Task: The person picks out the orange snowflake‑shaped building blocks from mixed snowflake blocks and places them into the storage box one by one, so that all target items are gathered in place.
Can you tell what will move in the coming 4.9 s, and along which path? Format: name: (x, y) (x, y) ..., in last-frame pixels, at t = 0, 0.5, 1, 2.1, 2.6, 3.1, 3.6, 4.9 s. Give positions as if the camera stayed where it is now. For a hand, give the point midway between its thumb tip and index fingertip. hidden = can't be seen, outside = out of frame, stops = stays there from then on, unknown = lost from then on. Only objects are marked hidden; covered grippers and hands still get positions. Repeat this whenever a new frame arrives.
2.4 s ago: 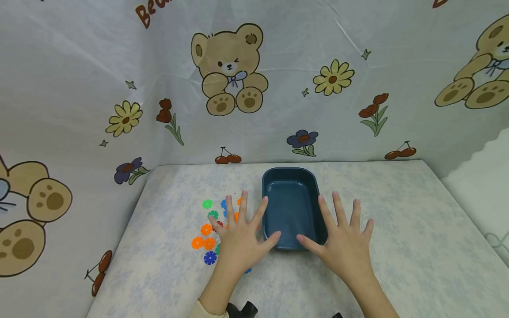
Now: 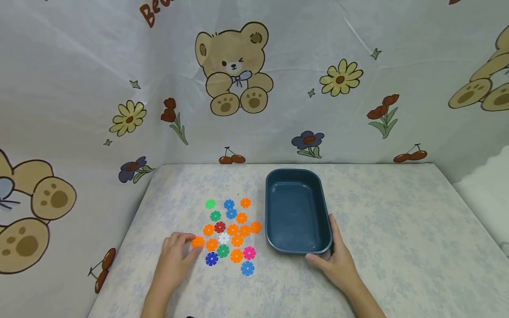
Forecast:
orange snowflake block: (198, 242) (222, 220) (283, 193) (305, 187) (301, 192) stops
left hand: (201, 243) (226, 224) (286, 196) (309, 188) (306, 192) (311, 188) (304, 174) (250, 206)

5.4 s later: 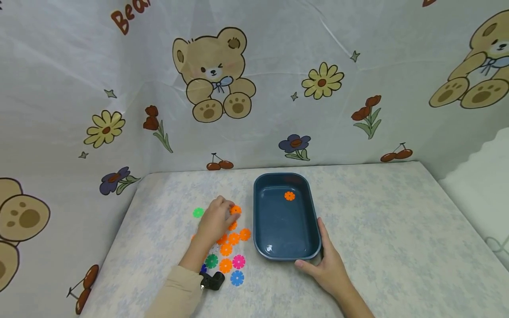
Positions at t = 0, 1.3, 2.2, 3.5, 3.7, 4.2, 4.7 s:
orange snowflake block: (235, 210) (289, 191) (293, 209) stops
left hand: (239, 212) (293, 194) (297, 211) (290, 196) (263, 195) (233, 220) (233, 224)

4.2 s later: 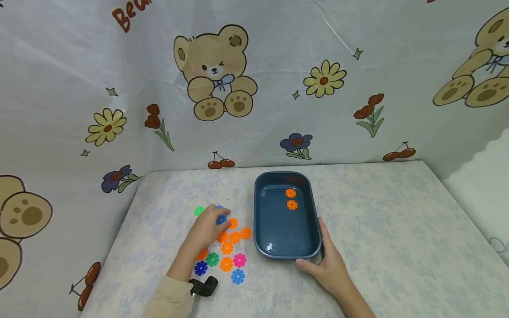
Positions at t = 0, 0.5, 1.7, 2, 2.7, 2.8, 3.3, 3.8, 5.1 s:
orange snowflake block: (233, 223) (233, 223) (234, 221) (234, 221) (235, 222) (235, 222) (235, 221) (235, 219) (292, 216)
left hand: (234, 219) (234, 223) (239, 224) (239, 225) (239, 223) (239, 222) (241, 222) (241, 221) (299, 218)

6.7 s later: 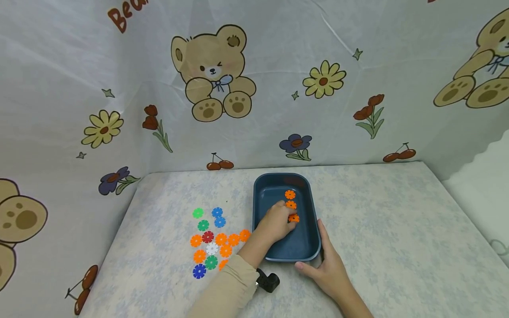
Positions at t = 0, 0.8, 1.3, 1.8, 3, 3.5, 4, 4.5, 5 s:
orange snowflake block: (196, 240) (196, 240) (196, 240) (196, 240) (195, 240) (205, 234) (251, 224) (283, 226) (291, 229)
left hand: (301, 219) (306, 213) (262, 218) (199, 238) (201, 241) (211, 237) (257, 227) (289, 227) (296, 232)

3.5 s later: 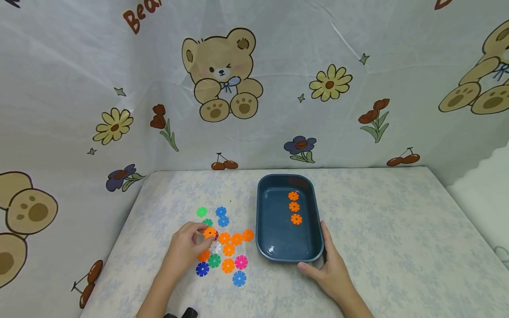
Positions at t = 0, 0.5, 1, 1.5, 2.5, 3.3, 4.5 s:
orange snowflake block: (210, 232) (256, 223) (287, 226) (295, 230) (299, 227) stops
left hand: (215, 236) (261, 226) (293, 228) (300, 233) (303, 229) (251, 227) (209, 250)

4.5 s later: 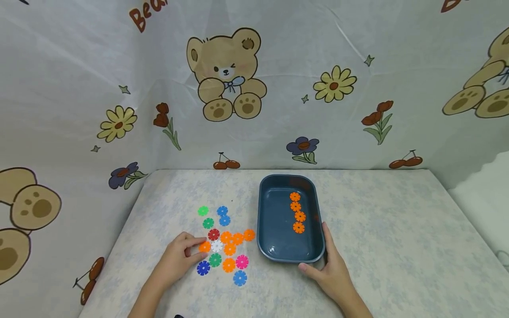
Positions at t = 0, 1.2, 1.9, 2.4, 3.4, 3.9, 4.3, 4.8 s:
orange snowflake block: (204, 246) (224, 234) (278, 232) (295, 235) (301, 240) stops
left hand: (211, 249) (230, 239) (283, 235) (299, 240) (308, 241) (257, 221) (229, 236) (232, 240)

